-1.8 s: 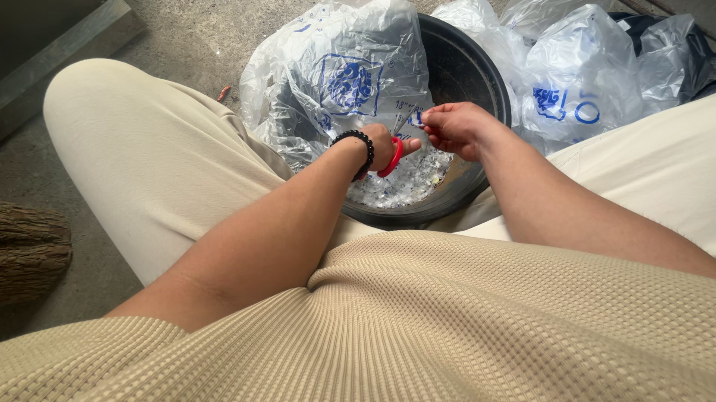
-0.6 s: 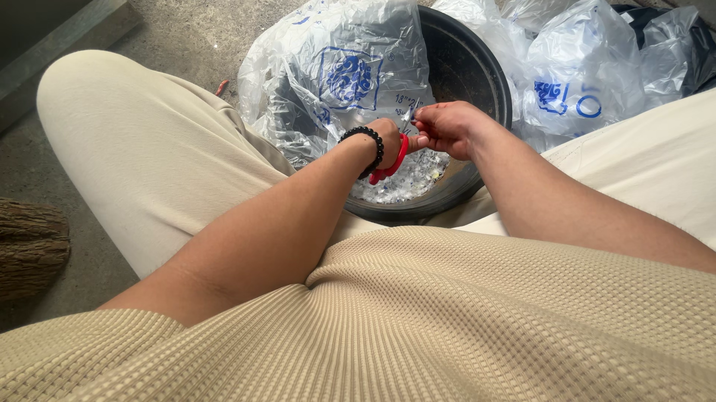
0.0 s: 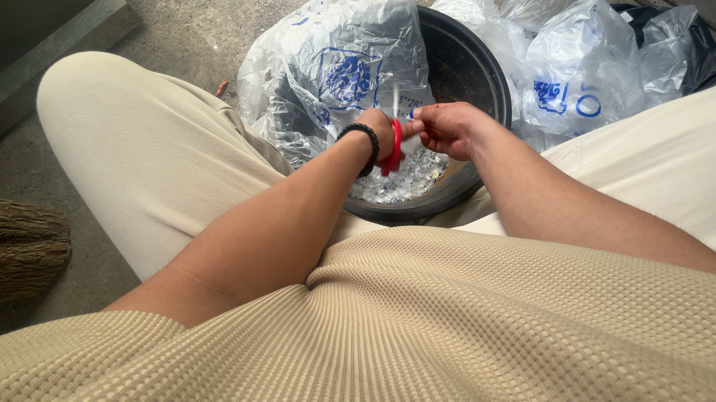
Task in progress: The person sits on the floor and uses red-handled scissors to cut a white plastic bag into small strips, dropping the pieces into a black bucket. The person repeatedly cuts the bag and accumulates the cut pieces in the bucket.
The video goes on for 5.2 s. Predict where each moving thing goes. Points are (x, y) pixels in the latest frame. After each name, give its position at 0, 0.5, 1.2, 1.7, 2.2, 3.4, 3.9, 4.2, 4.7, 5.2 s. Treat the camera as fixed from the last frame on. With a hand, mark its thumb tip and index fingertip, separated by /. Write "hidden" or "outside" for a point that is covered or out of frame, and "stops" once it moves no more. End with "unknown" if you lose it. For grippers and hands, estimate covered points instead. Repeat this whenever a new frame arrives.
red-handled scissors: (395, 131) (376, 104) (402, 142) (396, 145) (394, 143) (387, 116) (390, 127) (395, 136) (401, 140) (409, 137)
small blue-and-white plastic scrap: (411, 114) (398, 119) (406, 115) (409, 118) (410, 130) (406, 135) (413, 114) (412, 110) stops
left hand: (421, 127)/(399, 145) (392, 115)/(381, 108) (427, 135)/(404, 155) (425, 148)/(380, 167) (414, 163)/(375, 164) (403, 129)/(397, 126) (410, 101)/(387, 141) (427, 139)/(394, 155) (426, 117)/(399, 160) (428, 108)/(415, 146)
right hand: (417, 112)/(416, 118) (403, 125)/(405, 125) (410, 117)/(406, 126) (412, 119)/(413, 127) (411, 129)/(415, 130) (406, 139)/(411, 128) (415, 109)/(414, 111) stops

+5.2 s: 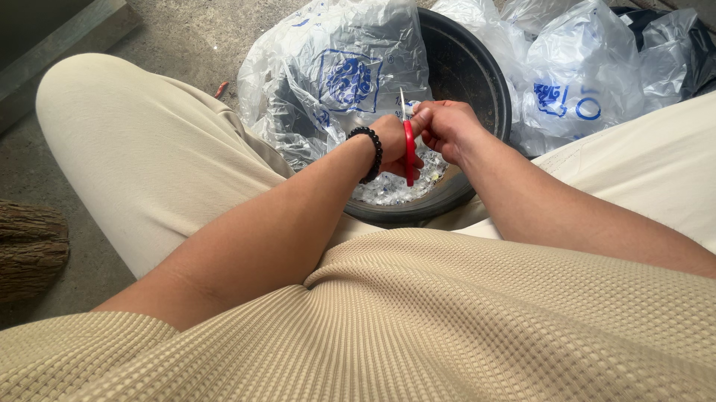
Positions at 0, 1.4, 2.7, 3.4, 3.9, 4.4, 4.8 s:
red-handled scissors: (408, 137) (405, 141) (379, 109) (397, 150) (388, 157) (379, 129) (389, 151)
small blue-and-white plastic scrap: (412, 108) (410, 112) (400, 119) (418, 121) hidden hidden hidden
left hand: (428, 109)/(415, 147) (431, 117)/(409, 156) (402, 103)/(387, 106) (429, 153)/(395, 170) (417, 158)/(368, 166) (394, 138)/(366, 132) (396, 175)/(379, 161)
right hand: (416, 108)/(418, 110) (412, 109)/(414, 111) (403, 118)/(407, 118) (417, 120)/(434, 110) (418, 136)/(407, 121) (409, 142)/(410, 134) (420, 142)/(426, 146)

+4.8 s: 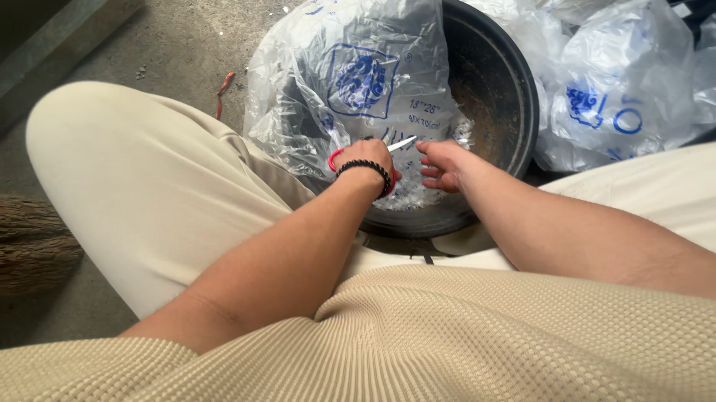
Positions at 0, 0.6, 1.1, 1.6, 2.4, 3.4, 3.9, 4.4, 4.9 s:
red-handled scissors: (386, 154) (420, 163) (405, 144) (387, 143) (384, 141) (380, 136) (359, 143) (349, 109) (336, 117)
white plastic bag with square blue logo: (352, 82) (385, 83) (363, 77) (347, 76) (345, 85) (342, 90) (340, 89) (359, 73) (358, 75)
left hand: (393, 178)/(376, 164) (440, 170)/(402, 156) (426, 122)/(397, 145) (408, 111)/(395, 149) (411, 116)/(395, 148) (408, 106)/(396, 143) (390, 142)/(364, 159) (370, 118)/(362, 126) (367, 123)/(346, 141)
right hand: (417, 144)/(423, 148) (443, 122)/(425, 138) (427, 112)/(426, 117) (418, 104)/(419, 107) (409, 125)/(408, 129) (412, 129)/(417, 133) (426, 125)/(432, 126) (415, 129)/(422, 131) (417, 139)/(423, 138)

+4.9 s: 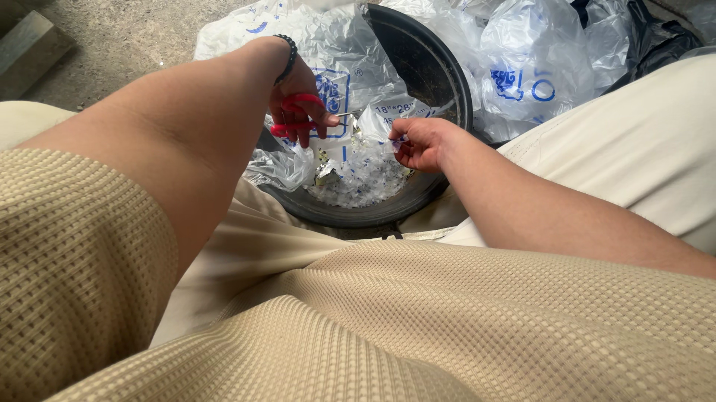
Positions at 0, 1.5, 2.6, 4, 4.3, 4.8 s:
red-handled scissors: (308, 117) (362, 146) (351, 149) (351, 141) (354, 139) (351, 146)
white plastic bag with square blue logo: (321, 69) (312, 90) (315, 88) (311, 74) (303, 78) (314, 80)
left hand: (339, 122)/(320, 141) (390, 127)/(365, 162) (383, 142)/(354, 161) (386, 136)/(354, 158) (386, 145)/(357, 156) (386, 133)/(356, 168)
right hand: (391, 135)/(397, 135) (394, 118)/(396, 128) (391, 129)/(394, 135) (384, 153)/(386, 156) (377, 155)/(380, 157) (402, 135)/(402, 139)

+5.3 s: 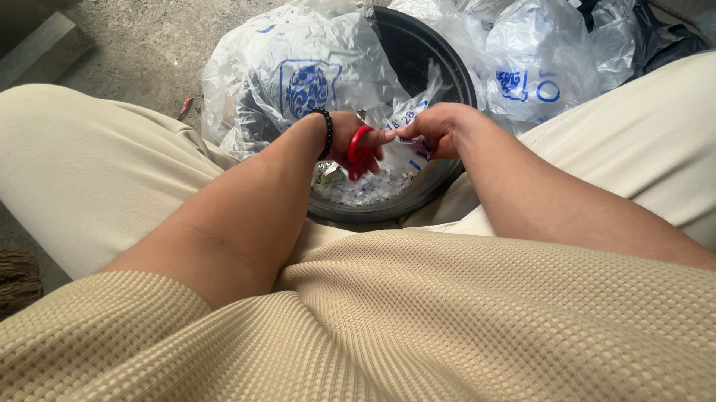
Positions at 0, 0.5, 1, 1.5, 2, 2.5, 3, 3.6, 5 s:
red-handled scissors: (361, 145) (351, 144) (352, 139) (361, 142) (356, 140) (361, 141) (365, 130) (353, 131) (329, 105)
plastic bag piece with blue size lettering: hidden hidden hidden hidden hidden hidden hidden (424, 148) (369, 129)
left hand: (394, 132)/(377, 161) (379, 133)/(369, 163) (383, 121)/(368, 153) (383, 128)/(385, 153) (378, 119)/(372, 161) (392, 128)/(377, 157) (402, 119)/(375, 147) (398, 116)/(355, 160) (352, 112)/(339, 96)
right hand: (398, 128)/(396, 134) (402, 140)/(402, 143) (404, 145)/(404, 148) (416, 141)/(417, 141) (428, 144)/(422, 140) (431, 143)/(425, 142) (429, 152)/(429, 146) (429, 152)/(428, 147) (372, 118)/(369, 115)

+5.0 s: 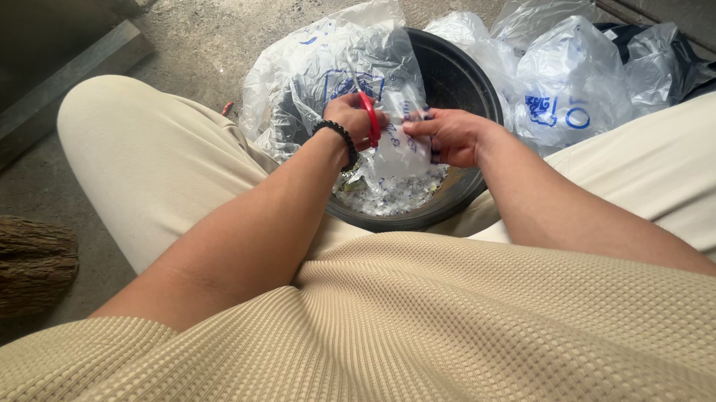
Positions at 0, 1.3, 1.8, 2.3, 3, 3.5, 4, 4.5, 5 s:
red-handled scissors: (367, 112) (411, 144) (389, 133) (394, 130) (380, 137) (381, 140) (386, 146) (399, 148) (404, 145)
plastic bag piece with blue size lettering: (403, 136) (464, 106) (458, 102) (445, 110) (448, 127) (448, 135) (447, 138) (445, 130) (447, 121)
left hand: (388, 119)/(377, 104) (410, 91)/(426, 162) (420, 112)/(395, 136) (428, 125)/(399, 142) (412, 126)/(389, 139) (411, 132)/(380, 153) (416, 144)/(373, 170) (423, 118)/(400, 164) (433, 111)/(403, 158)
right hand: (407, 126)/(404, 123) (463, 94)/(455, 95) (459, 90)/(455, 99) (445, 98)/(437, 102) (443, 118)/(443, 127) (438, 129)/(437, 138) (436, 129)/(436, 139) (440, 114)/(437, 126) (443, 108)/(440, 117)

